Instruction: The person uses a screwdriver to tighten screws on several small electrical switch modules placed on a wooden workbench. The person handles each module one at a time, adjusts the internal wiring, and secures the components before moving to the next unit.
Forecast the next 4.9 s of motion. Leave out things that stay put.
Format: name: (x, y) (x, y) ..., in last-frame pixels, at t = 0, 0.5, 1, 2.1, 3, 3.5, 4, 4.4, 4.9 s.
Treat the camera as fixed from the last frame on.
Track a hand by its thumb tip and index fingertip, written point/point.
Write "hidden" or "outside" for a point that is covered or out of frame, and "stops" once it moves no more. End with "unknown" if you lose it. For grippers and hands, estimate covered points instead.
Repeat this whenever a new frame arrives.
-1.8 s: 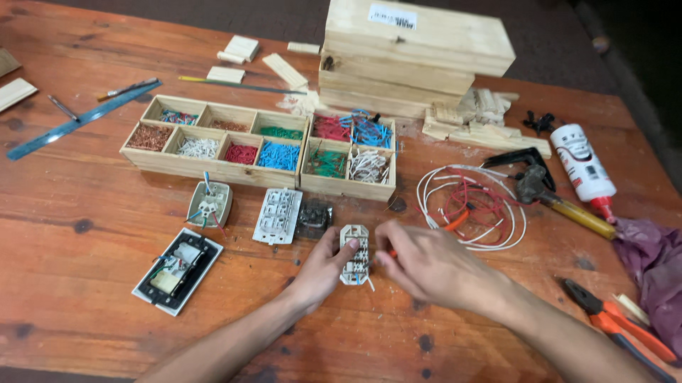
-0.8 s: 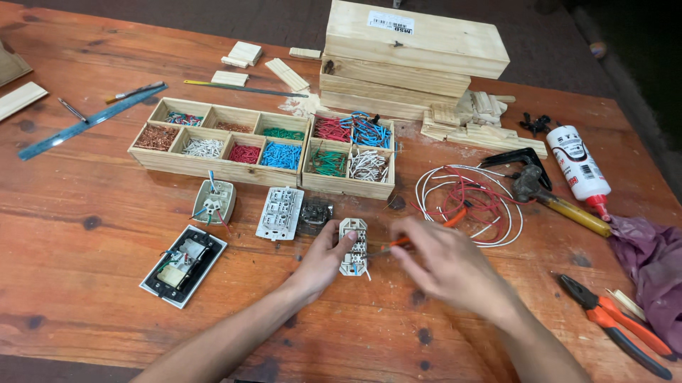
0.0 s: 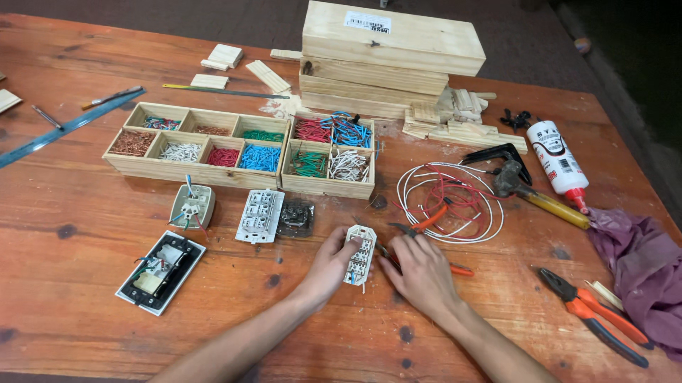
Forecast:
white switch module with cut corners: (359, 255) (360, 261) (358, 262) (361, 263) (348, 245) (349, 245) (335, 232) (311, 213) (331, 236)
short white wire piece: (363, 287) (364, 295) (360, 293) hidden (356, 273) (358, 278) (354, 286) (354, 288) (374, 252)
short blue wire piece: (352, 278) (352, 283) (350, 284) (353, 286) (348, 268) (351, 270) (341, 256) (318, 237) (333, 260)
left hand: (361, 240)/(367, 239) (368, 248)/(377, 242) (362, 246)/(369, 242) (366, 248)/(374, 245) (348, 235)/(353, 228) (350, 235)/(352, 228) (332, 220)/(336, 213) (305, 204)/(309, 195) (329, 223)/(332, 214)
right hand: (382, 259)/(394, 253) (372, 256)/(371, 244) (378, 247)/(373, 243) (376, 237)/(373, 245) (370, 260)/(370, 281) (357, 269)/(362, 283) (352, 280)/(356, 295) (353, 283)/(357, 299) (373, 251)/(372, 261)

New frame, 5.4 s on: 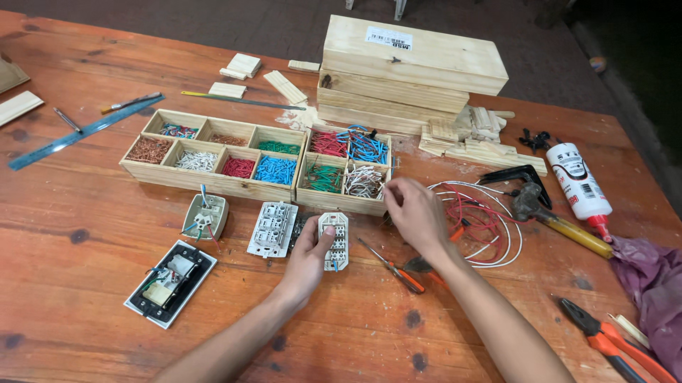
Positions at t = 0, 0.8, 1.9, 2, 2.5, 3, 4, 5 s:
white switch module with cut corners: (334, 242) (338, 246) (346, 253) (347, 253) (347, 252) (343, 251) (333, 242) (345, 252)
short blue wire piece: (336, 265) (339, 270) (353, 277) (354, 277) (351, 281) (348, 282) (350, 283) hidden
left hand: (330, 231)/(335, 219) (337, 235)/(344, 223) (343, 240)/(343, 228) (340, 239)/(345, 228) (338, 236)/(351, 232) (337, 235)/(347, 229) (326, 222)/(336, 222) (349, 240)/(355, 231)
right hand: (385, 193)/(384, 191) (371, 192)/(356, 184) (356, 283)/(360, 282) (354, 283)/(358, 283) (350, 283)/(352, 292) (347, 286)/(356, 300) (351, 291)/(357, 301) (382, 165)/(384, 165)

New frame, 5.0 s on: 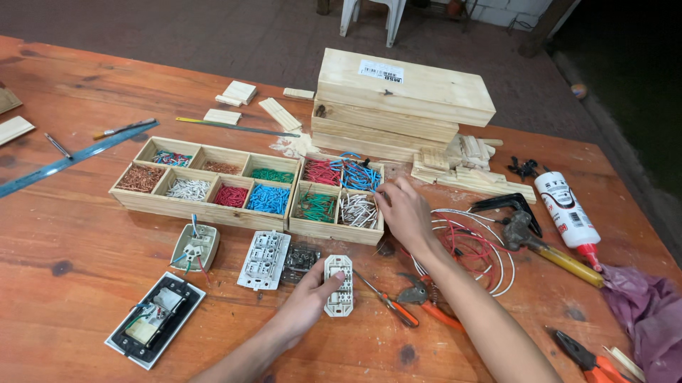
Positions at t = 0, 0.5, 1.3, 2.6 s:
left hand: (343, 273)/(349, 262) (344, 275)/(350, 267) (345, 275)/(351, 265) (302, 280)/(302, 256)
right hand: (376, 194)/(379, 194) (377, 182)/(377, 179) (390, 237)/(390, 236) (343, 309)/(345, 273)

